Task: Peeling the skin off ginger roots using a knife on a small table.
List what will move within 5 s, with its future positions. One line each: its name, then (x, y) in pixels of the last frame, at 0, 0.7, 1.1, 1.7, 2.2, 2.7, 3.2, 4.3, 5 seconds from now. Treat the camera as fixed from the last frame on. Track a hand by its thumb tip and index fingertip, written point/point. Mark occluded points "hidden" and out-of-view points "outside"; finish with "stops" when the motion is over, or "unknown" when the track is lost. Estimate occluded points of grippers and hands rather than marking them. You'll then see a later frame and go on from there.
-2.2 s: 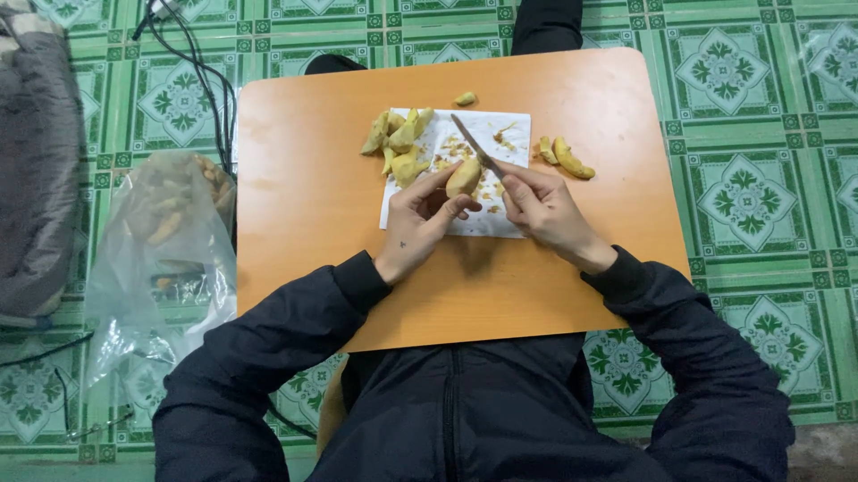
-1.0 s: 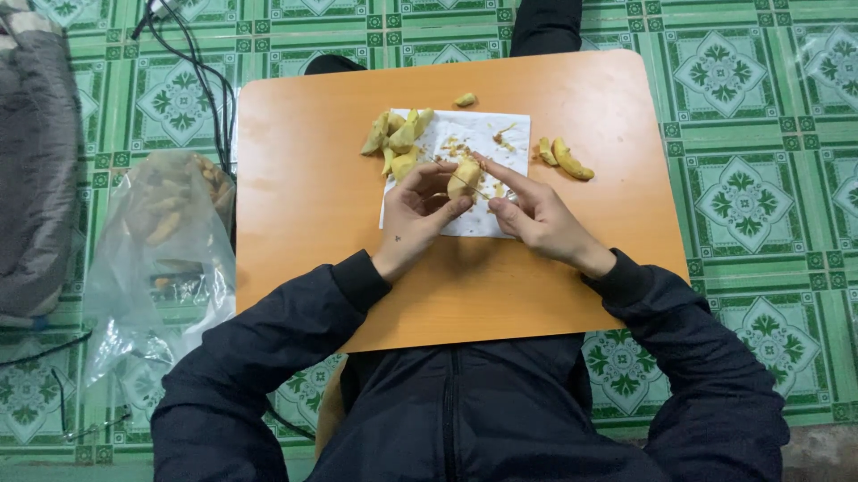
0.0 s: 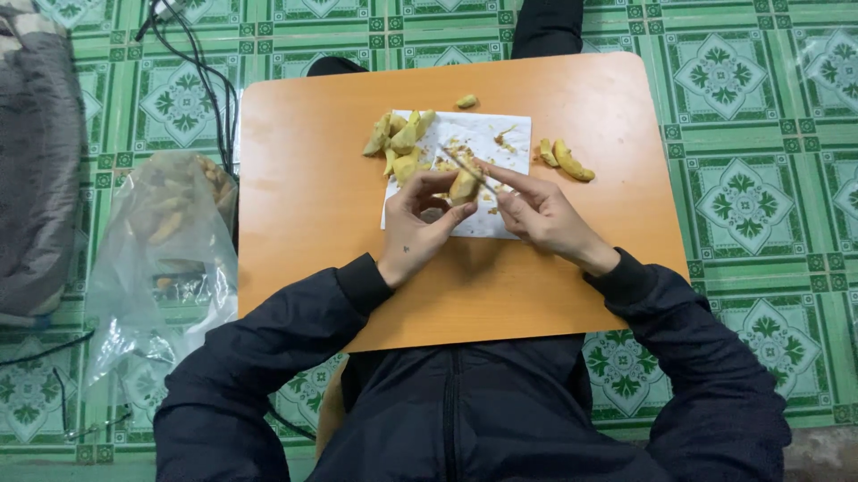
yellow-handled knife: (489, 186) (497, 186) (500, 167) (503, 179) (515, 179) (503, 186) (502, 192) (495, 177) (504, 170)
piece of ginger root: (465, 183) (464, 182) (464, 181) (470, 181) (474, 190) (470, 186) (463, 180) (450, 174) (454, 171)
left hand: (480, 207)/(458, 177) (475, 206)/(457, 172) (476, 205)/(460, 173) (478, 204)/(461, 171) (486, 208)/(467, 176) (482, 206)/(464, 176) (478, 198)/(455, 167) (443, 177)/(444, 167) (443, 174)/(443, 170)
right hand: (503, 193)/(480, 160) (507, 189)/(485, 155) (517, 179)/(491, 157) (518, 181)/(490, 151) (533, 170)/(485, 158) (523, 183)/(478, 173) (522, 187)/(479, 193) (508, 198)/(515, 128) (512, 193)/(531, 121)

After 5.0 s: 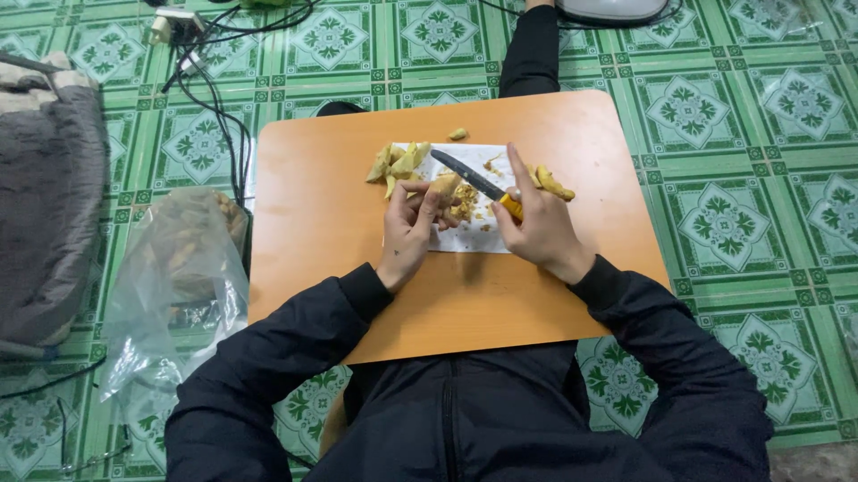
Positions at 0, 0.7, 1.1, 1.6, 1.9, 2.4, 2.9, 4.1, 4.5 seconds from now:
yellow-handled knife: (488, 187) (496, 185) (478, 203) (478, 202) (481, 197) (497, 186) (483, 202) (523, 171) (520, 168)
piece of ginger root: (442, 189) (444, 188) (448, 192) (448, 192) (451, 196) (454, 195) (453, 196) (408, 199) (298, 441)
left hand: (432, 192)/(433, 189) (445, 199)/(434, 180) (457, 208)/(446, 188) (455, 207)/(446, 186) (459, 209)/(449, 186) (460, 210)/(453, 184) (458, 211)/(451, 191) (378, 199)/(429, 198) (281, 388)/(353, 438)
right hand: (497, 208)/(510, 143) (501, 200)/(519, 137) (481, 218)/(477, 168) (482, 212)/(473, 170) (482, 210)/(468, 178) (491, 195)/(479, 167) (482, 212)/(474, 173) (531, 166)/(509, 147) (524, 166)/(505, 153)

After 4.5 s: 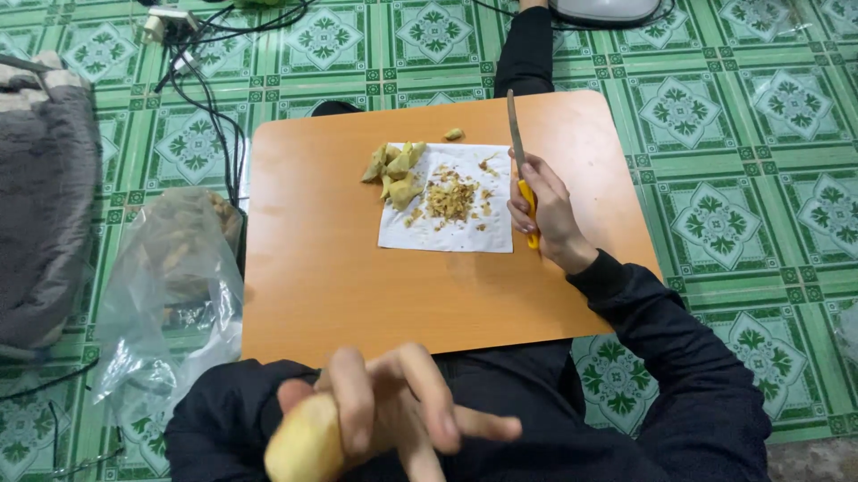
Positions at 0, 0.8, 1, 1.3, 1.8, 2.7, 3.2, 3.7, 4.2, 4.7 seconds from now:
yellow-handled knife: (521, 170) (500, 180) (490, 186) (480, 198) (479, 207) (485, 206) (479, 202) stops
piece of ginger root: (306, 439) (411, 170) (427, 184) (445, 190) (452, 194) (454, 195) (449, 192) (449, 181) stops
left hand: (288, 387)/(361, 436) (404, 180)/(423, 182) (422, 185)/(428, 184) (448, 199)/(444, 182) (459, 213)/(447, 186) (462, 214)/(448, 187) (458, 206)/(445, 180) (447, 198)/(437, 178) (448, 202)/(437, 183) (444, 202)/(434, 188)
right hand: (526, 168)/(507, 155) (509, 189)/(505, 150) (498, 197)/(499, 148) (493, 202)/(473, 166) (487, 209)/(465, 172) (489, 201)/(467, 175) (481, 213)/(473, 163) stops

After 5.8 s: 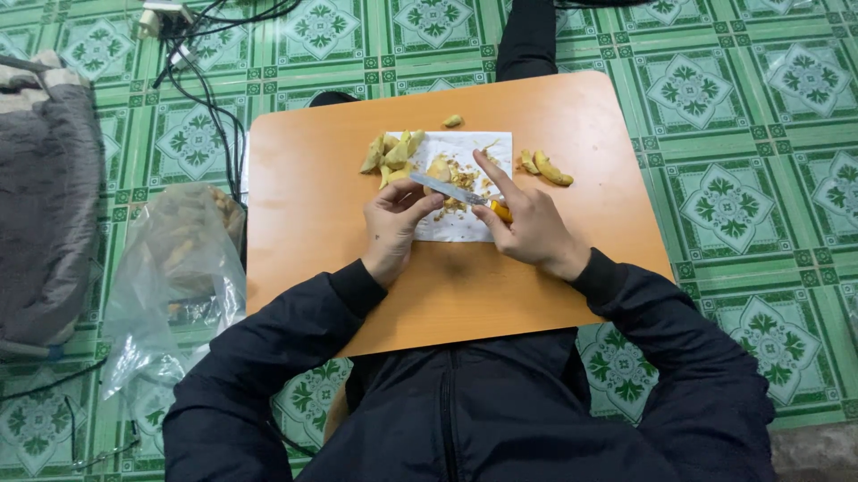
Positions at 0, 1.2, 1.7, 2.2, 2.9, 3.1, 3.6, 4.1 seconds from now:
yellow-handled knife: (469, 198) (465, 199) (460, 200) (462, 197) (479, 181) (474, 191) (470, 194) (479, 175)
piece of ginger root: (437, 173) (436, 179) (445, 189) (446, 189) (446, 194) (438, 181) (441, 178) (452, 187)
left hand: (442, 199)/(427, 186) (443, 205)/(422, 190) (453, 210)/(435, 197) (456, 212)/(437, 196) (449, 212)/(434, 191) (435, 193)/(426, 170) (431, 192)/(431, 171) (460, 211)/(447, 180)
right hand: (477, 210)/(471, 152) (470, 213)/(474, 148) (466, 213)/(469, 150) (464, 211)/(469, 146) (480, 191)/(474, 143) (479, 199)/(469, 153) (474, 204)/(458, 164) (491, 182)/(466, 159)

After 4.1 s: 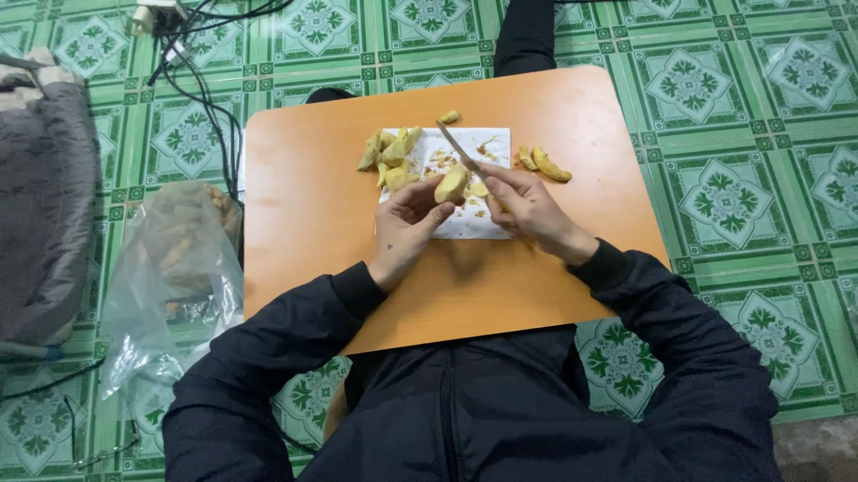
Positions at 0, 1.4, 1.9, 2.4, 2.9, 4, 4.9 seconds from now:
yellow-handled knife: (479, 171) (476, 184) (471, 191) (480, 178) (481, 187) (484, 173) (478, 187)
left hand: (460, 208)/(447, 177) (454, 198)/(439, 167) (453, 201)/(445, 170) (455, 203)/(448, 172) (452, 201)/(446, 173) (446, 198)/(440, 175) (445, 198)/(439, 176)
right hand: (491, 179)/(466, 156) (488, 188)/(465, 157) (482, 194)/(462, 159) (490, 182)/(472, 150) (489, 189)/(475, 148) (492, 178)/(490, 160) (483, 194)/(486, 191)

